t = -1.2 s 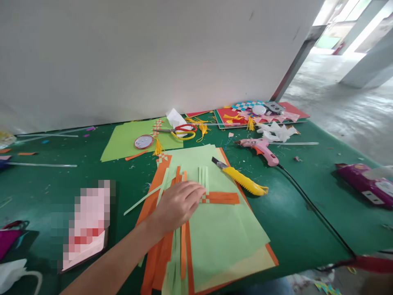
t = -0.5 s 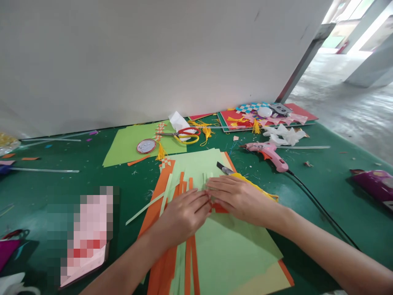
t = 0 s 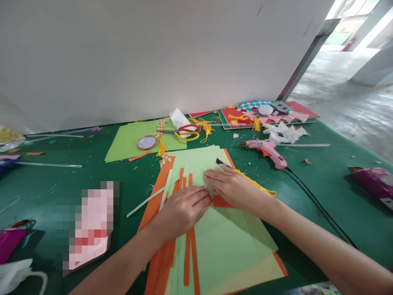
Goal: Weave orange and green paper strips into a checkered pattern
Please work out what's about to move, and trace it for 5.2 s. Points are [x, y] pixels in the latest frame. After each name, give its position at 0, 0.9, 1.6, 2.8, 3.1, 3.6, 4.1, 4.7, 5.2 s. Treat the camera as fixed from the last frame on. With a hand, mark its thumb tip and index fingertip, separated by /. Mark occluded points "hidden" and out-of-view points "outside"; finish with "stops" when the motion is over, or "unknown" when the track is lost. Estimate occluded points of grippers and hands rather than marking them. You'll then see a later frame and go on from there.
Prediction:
right hand: [213, 187]/[204, 181] [223, 200]/[234, 195] [232, 200]/[237, 199] [225, 202]/[222, 205] [227, 203]/[226, 206] [232, 203]/[233, 208] [231, 203]/[230, 203] [235, 196]/[222, 191] [226, 191]/[220, 195]

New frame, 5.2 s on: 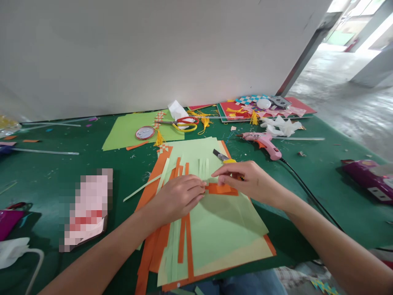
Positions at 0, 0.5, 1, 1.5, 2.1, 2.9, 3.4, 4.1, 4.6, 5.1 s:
left hand: [203, 195]/[206, 192] [203, 195]/[206, 192] [207, 202]/[210, 192] [206, 202]/[210, 192] [208, 202]/[210, 190] [205, 201]/[210, 194] stops
right hand: [220, 176]/[215, 180] [219, 175]/[214, 177] [234, 185]/[227, 187] [237, 184]/[227, 188] [222, 188]/[221, 192] [231, 188]/[227, 192] [230, 189]/[228, 192] [231, 189]/[229, 192] [245, 181]/[238, 184] [241, 185]/[230, 189]

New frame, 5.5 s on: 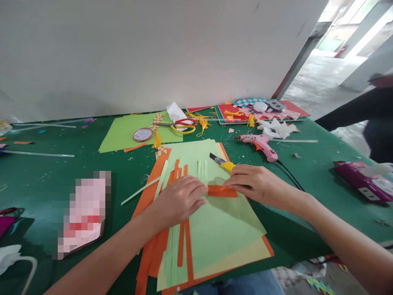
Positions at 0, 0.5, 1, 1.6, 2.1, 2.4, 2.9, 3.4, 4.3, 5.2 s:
pink hot glue gun: [260, 143] [260, 143] [260, 143] [259, 142] [236, 157] [231, 163] [229, 165] [230, 163] [257, 151] [270, 151]
left hand: [205, 199]/[208, 192] [205, 191]/[200, 193] [202, 188]/[205, 190] [202, 188]/[206, 191] [202, 187]/[206, 191] [202, 186]/[207, 191] [201, 187]/[205, 191] [202, 187]/[205, 190] [201, 187]/[202, 186] [207, 186]/[207, 186]
right hand: [232, 184]/[226, 189] [201, 189]/[197, 192] [244, 144]/[245, 145] [255, 150]/[264, 148] [243, 171]/[250, 162] [241, 175]/[244, 168] [238, 175]/[243, 171] [240, 176]/[242, 168] [262, 167]/[270, 155] [268, 163]/[277, 158]

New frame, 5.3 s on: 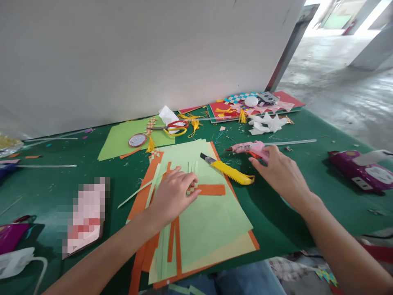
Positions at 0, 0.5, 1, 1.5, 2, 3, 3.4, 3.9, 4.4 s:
orange and green woven paper strips: [199, 188] [199, 189] [199, 189] [199, 189] [198, 189] [191, 193] stops
left hand: [197, 188]/[195, 187] [195, 185]/[198, 183] [196, 187]/[201, 181] [195, 186]/[200, 181] [192, 188]/[198, 184] [182, 196]/[189, 194] [179, 200]/[187, 196] [180, 195]/[190, 190] [188, 196]/[191, 189]
right hand: [254, 159]/[263, 155] [248, 161]/[258, 158] [248, 161]/[258, 157] [249, 161]/[258, 156] [247, 162]/[258, 156] [215, 210]/[211, 208] [217, 199]/[213, 199] [214, 180]/[203, 177] [213, 185]/[209, 188]

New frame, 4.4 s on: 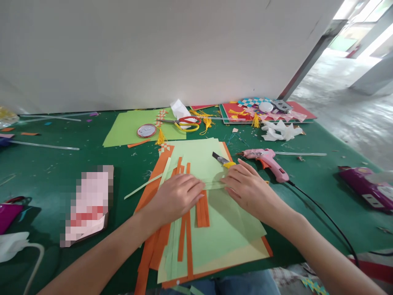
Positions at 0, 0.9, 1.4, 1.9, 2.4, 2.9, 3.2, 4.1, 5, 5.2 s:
pink hot glue gun: [266, 158] [266, 158] [266, 158] [266, 157] [270, 153] [238, 166] [234, 167] stops
left hand: [203, 193]/[205, 187] [208, 194]/[205, 186] [202, 187]/[203, 189] [200, 185]/[203, 188] stops
right hand: [228, 185]/[222, 187] [211, 186]/[213, 196] [208, 187]/[205, 193] [266, 166]/[279, 168] [267, 163]/[276, 165] [245, 180]/[251, 173] [242, 180]/[246, 175] stops

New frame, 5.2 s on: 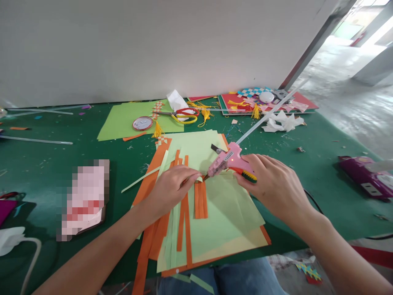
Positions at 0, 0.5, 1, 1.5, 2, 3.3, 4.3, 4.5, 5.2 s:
orange and green woven paper strips: [201, 184] [201, 181] [202, 180] [202, 180] [201, 180] [205, 187] [209, 190] [208, 190] [207, 187]
pink hot glue gun: [232, 158] [253, 151] [291, 148] [295, 149] [290, 149] [289, 151] [289, 151] [286, 151] [252, 161]
left hand: [198, 175]/[201, 180] [200, 181]/[202, 173] [201, 178]/[205, 171] [204, 180]/[205, 171] [201, 178]/[205, 172] [205, 197]/[216, 178] [212, 182]/[221, 178] [214, 180]/[219, 176] [212, 178]/[211, 180]
right hand: [240, 171]/[243, 167] [256, 168]/[265, 156] [287, 164]/[300, 156] [286, 165]/[303, 156] [284, 164]/[298, 157] [283, 165]/[296, 159] [283, 165]/[296, 159] [281, 168]/[294, 160] [256, 177]/[262, 165]

